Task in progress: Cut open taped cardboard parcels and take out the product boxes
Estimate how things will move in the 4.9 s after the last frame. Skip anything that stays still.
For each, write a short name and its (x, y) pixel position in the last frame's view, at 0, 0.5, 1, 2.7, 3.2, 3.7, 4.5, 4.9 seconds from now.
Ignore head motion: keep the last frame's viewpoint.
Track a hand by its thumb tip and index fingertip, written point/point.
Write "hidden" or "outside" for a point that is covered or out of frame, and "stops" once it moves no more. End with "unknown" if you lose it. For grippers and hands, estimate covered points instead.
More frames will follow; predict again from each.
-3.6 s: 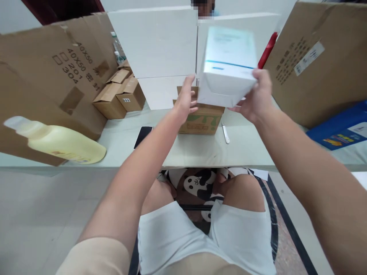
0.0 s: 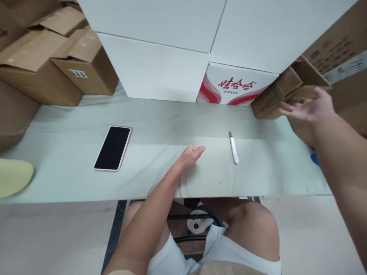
taped brown cardboard parcel: (87, 63) (87, 63) (87, 63) hidden (199, 132) (204, 144) (204, 148) (207, 148)
white utility knife: (234, 148) (234, 148) (234, 148) (234, 148) hidden hidden (234, 144) (265, 136)
left hand: (205, 146)/(192, 156) (195, 144)/(180, 159) unknown
right hand: (307, 95)/(294, 93) (229, 123)/(230, 118) (121, 94)/(116, 86) unknown

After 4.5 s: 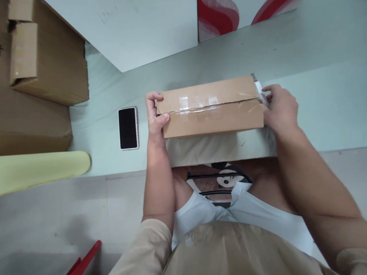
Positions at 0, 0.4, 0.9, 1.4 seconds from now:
taped brown cardboard parcel: (210, 108) (213, 107) (226, 114) (227, 112)
white utility knife: (260, 92) (320, 57) (261, 127) (277, 133)
left hand: (166, 119)/(160, 99) (170, 119)/(164, 99) (189, 125)/(186, 104) (189, 127)/(185, 105)
right hand: (259, 107)/(260, 94) (302, 71)/(324, 45) (250, 134)/(251, 122) (239, 136)/(238, 140)

